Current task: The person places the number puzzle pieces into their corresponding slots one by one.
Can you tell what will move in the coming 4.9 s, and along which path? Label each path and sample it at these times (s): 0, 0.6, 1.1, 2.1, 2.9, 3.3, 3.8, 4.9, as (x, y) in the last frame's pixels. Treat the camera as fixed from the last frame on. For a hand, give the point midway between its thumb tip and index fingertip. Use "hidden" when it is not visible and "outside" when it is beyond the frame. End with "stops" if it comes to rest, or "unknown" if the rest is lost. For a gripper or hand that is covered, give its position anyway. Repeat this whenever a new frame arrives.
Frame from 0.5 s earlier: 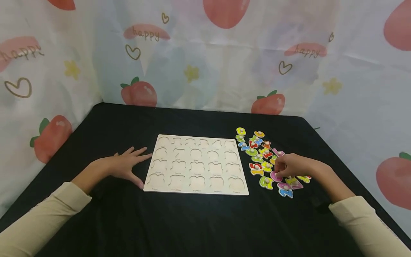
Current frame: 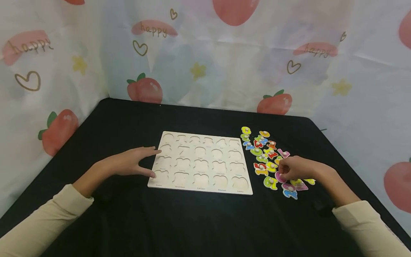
pink number 0 puzzle piece: (280, 177) (264, 160) (245, 155) (224, 147) (212, 141) (207, 140) (197, 139) (181, 140)
right hand: (287, 177) (272, 162) (252, 157) (233, 148) (219, 142) (215, 140) (205, 139) (189, 140)

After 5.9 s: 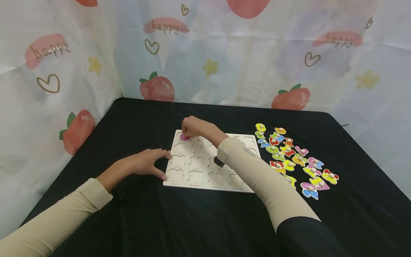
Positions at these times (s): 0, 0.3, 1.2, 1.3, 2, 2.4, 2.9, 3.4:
right hand: (191, 136) (190, 136) (189, 136) (188, 137) (205, 128) (228, 126) (258, 125) (278, 132)

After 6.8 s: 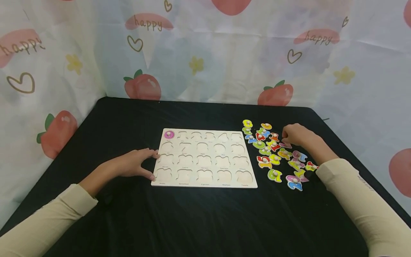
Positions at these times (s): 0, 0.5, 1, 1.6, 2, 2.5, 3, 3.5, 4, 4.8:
red-orange number 1 puzzle piece: (274, 137) (274, 136) (275, 134) (262, 133) (251, 134) (238, 134) (230, 134) (223, 135) (215, 135) (198, 135)
right hand: (290, 140) (281, 136) (282, 134) (266, 132) (257, 132) (245, 133) (237, 134) (230, 134) (222, 134) (205, 135)

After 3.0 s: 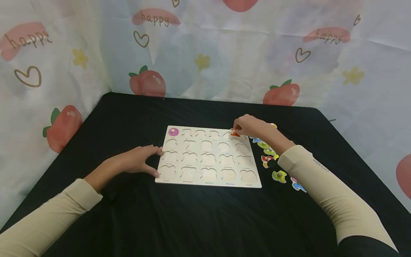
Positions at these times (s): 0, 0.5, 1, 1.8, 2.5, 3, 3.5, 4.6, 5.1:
red-orange number 1 puzzle piece: (235, 133) (227, 134) (219, 134) (202, 134) (196, 132) (190, 133) stops
right hand: (242, 133) (235, 133) (226, 133) (209, 133) (202, 132) (197, 132) stops

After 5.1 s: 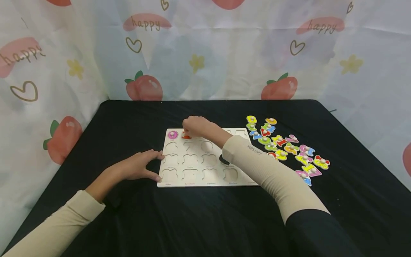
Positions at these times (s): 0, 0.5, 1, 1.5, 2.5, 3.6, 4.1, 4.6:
right hand: (194, 134) (205, 128) (238, 123) (263, 121) (289, 124) (301, 129) (302, 133) (306, 135)

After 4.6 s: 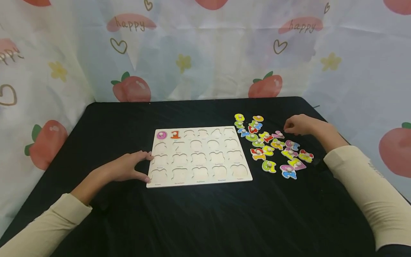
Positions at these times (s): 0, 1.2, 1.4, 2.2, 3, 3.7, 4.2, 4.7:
blue number 2 puzzle piece: (243, 132) (243, 132) (245, 131) (237, 129) (223, 129) (211, 130) (205, 132) (198, 133)
right hand: (291, 131) (251, 132) (252, 130) (246, 128) (232, 129) (218, 129) (212, 131) (205, 132)

